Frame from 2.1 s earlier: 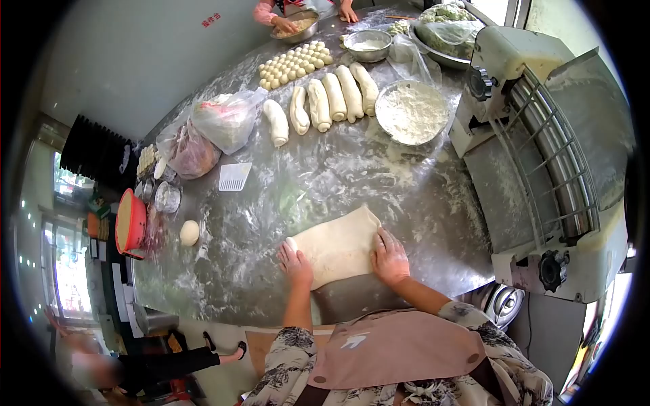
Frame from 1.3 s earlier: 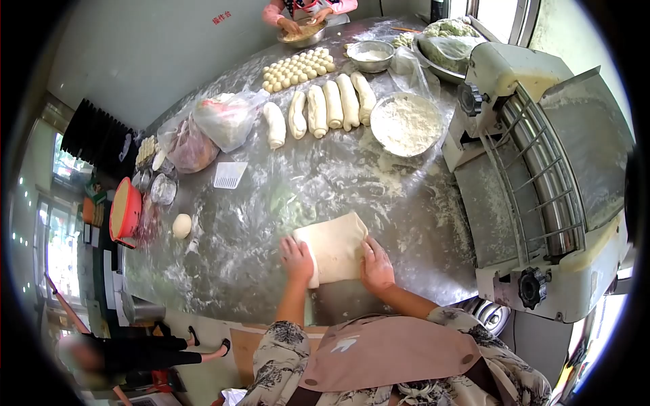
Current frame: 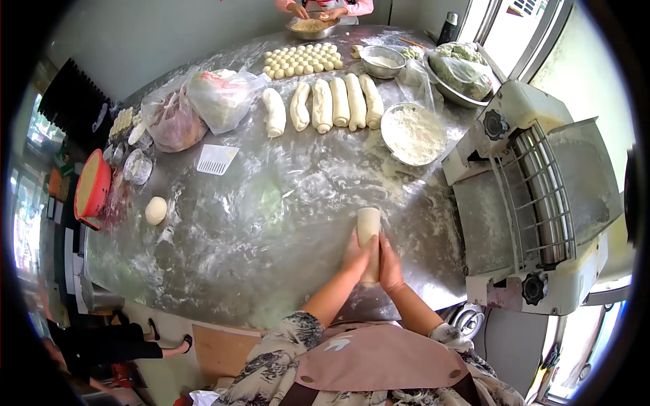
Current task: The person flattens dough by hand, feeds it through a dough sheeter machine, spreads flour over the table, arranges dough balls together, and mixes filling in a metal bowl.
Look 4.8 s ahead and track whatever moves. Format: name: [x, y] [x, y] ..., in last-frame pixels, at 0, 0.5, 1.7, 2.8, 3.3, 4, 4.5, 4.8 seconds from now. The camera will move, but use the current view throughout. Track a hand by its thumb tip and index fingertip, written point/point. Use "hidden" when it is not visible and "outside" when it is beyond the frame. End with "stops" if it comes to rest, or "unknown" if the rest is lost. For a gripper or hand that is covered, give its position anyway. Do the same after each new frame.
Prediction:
dough sheet / rolled dough log: [369, 242] [282, 221] [248, 112] [248, 112] [256, 116] [267, 108] [269, 114] [269, 114]
left hand: [376, 236]/[361, 226] [275, 211]/[290, 210] [286, 101]/[265, 94] [303, 100]/[294, 93] [266, 117]/[250, 107] [280, 114]/[261, 100] [174, 182]/[154, 176] [166, 205]/[153, 197]
right hand: [386, 240]/[375, 232] [344, 212]/[352, 201] [338, 216]/[341, 203] [338, 216]/[342, 203] [338, 217]/[342, 204] [337, 216]/[340, 203] [339, 218]/[341, 208] [339, 221]/[342, 210]

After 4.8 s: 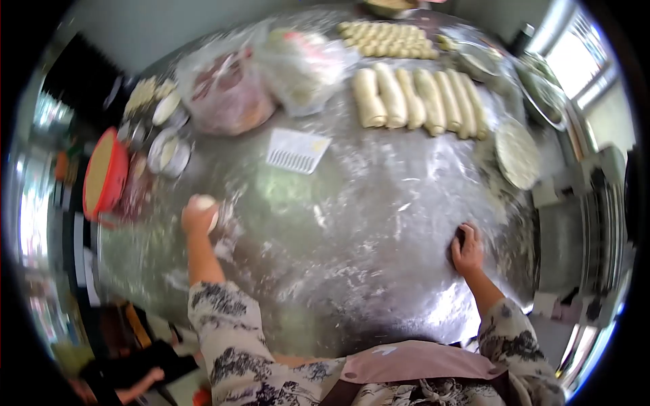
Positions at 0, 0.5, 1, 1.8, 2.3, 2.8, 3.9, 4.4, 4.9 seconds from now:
piece of white dough: [204, 213] [252, 262] [406, 291] [391, 287] [435, 266] [438, 253] [451, 283] [431, 269] [433, 266]
left hand: [219, 206]/[197, 195] [240, 266]/[246, 252] [423, 303]/[409, 284] [403, 285]/[384, 276] [457, 273]/[455, 247] [464, 261]/[466, 227] [450, 299]/[455, 275] [467, 293]/[461, 266] [467, 289]/[453, 255]
right hand: [458, 239]/[463, 227] [460, 241]/[467, 229] [474, 274]/[483, 255] [482, 266]/[485, 242] [456, 256]/[456, 231] [458, 238]/[462, 217] [461, 305]/[458, 292] [466, 264]/[466, 260] [452, 266]/[459, 257]

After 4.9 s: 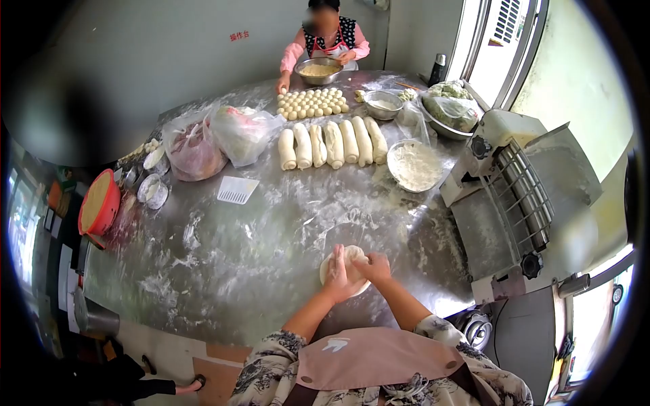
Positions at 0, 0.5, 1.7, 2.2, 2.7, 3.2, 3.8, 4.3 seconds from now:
piece of white dough: [346, 271] [345, 275] [563, 157] [540, 188] [534, 192] [531, 198] [497, 218] [481, 227]
left hand: [365, 277]/[340, 246] [317, 298]/[297, 279] [399, 293]/[394, 279] [432, 269]/[428, 254] [484, 218]/[482, 220] [495, 211]/[507, 215] [474, 221]/[483, 220] [446, 230]/[456, 230]
right hand: [352, 262]/[365, 258] [338, 268]/[352, 269] [575, 141]/[575, 136] [567, 181]/[565, 166] [589, 296]/[584, 294] [525, 329]/[523, 329] [473, 313]/[469, 314] [468, 253]/[458, 250]

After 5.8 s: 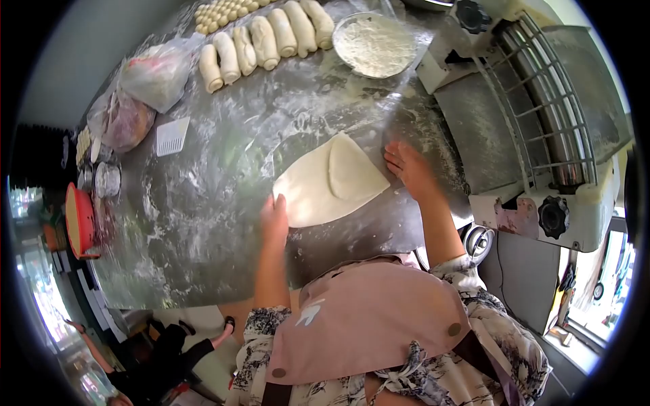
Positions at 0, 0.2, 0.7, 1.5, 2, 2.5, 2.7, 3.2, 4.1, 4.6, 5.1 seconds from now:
piece of white dough: [330, 183] [333, 179] [341, 178] [281, 114] [253, 209] [254, 204] [257, 203] [255, 211] [494, 123] [590, 92] [571, 92]
left hand: [281, 196]/[280, 195] [297, 182]/[299, 179] [338, 170]/[315, 142] [269, 114]/[256, 121] [240, 219]/[221, 220] [263, 217]/[234, 200] [265, 221]/[236, 201] [266, 240]/[237, 220] [316, 229]/[292, 213] [314, 227]/[294, 210] [376, 180]/[360, 162]
right hand: [403, 142]/[390, 142] [376, 167]/[379, 162] [356, 175]/[368, 166] [306, 130]/[312, 112] [260, 192]/[277, 171] [259, 198]/[272, 176] [256, 194]/[271, 178] [255, 191]/[263, 176] unknown

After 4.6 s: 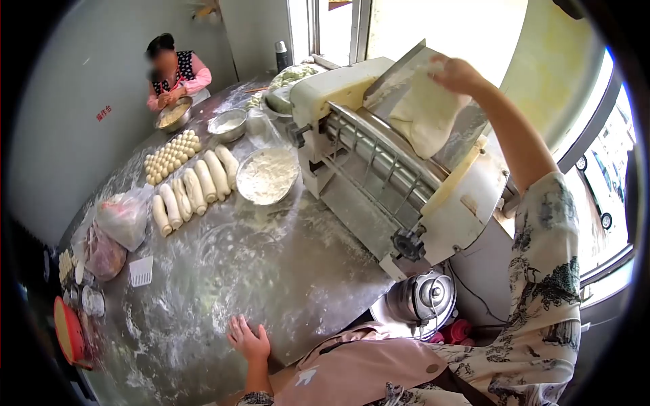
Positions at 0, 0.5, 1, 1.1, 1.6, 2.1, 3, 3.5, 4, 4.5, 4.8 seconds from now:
piece of white dough: [430, 110] [409, 128] [409, 128] [409, 128] [388, 157] [349, 202] [313, 231] [251, 280] [239, 308] [231, 310] [237, 312]
left hand: [260, 328]/[240, 316] [290, 279]/[275, 269] [370, 195]/[377, 189] [373, 192]/[381, 180] [347, 197]/[361, 185] [314, 223]/[330, 212] [255, 261]/[272, 252] [193, 305]/[206, 296] [205, 335]/[205, 335] [208, 323]/[200, 318] [223, 317]/[197, 311]
right hand: [427, 68]/[433, 62] [451, 97]/[450, 78] [510, 264]/[507, 264] [497, 284]/[494, 283] [462, 287]/[461, 288] [361, 297]/[364, 292] [368, 195]/[351, 185] [313, 238]/[290, 232] [275, 278]/[272, 272] [246, 293]/[245, 278] [224, 286]/[231, 275]

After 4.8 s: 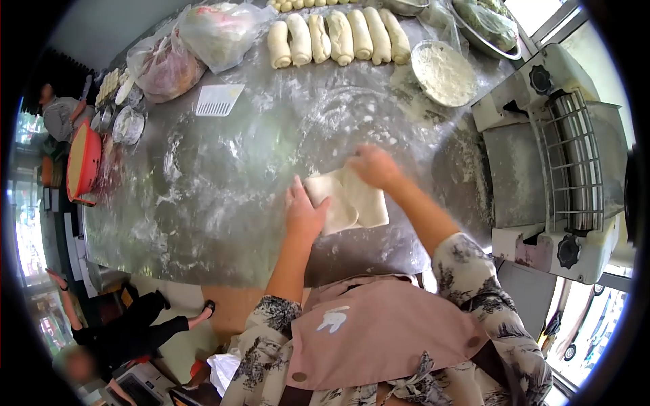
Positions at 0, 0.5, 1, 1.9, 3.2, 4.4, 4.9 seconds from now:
piece of white dough: [347, 200] [353, 206] [418, 163] [350, 179] [614, 143] [566, 143] [568, 155]
left hand: [326, 198]/[292, 177] [336, 193]/[326, 185] [353, 165]/[351, 153] [289, 211]/[278, 201] [380, 235]/[379, 222] [506, 169]/[504, 171] [544, 158]/[549, 161]
right hand: [350, 163]/[360, 153] [341, 200]/[344, 176] [430, 139]/[438, 142] [354, 167]/[363, 160] unknown

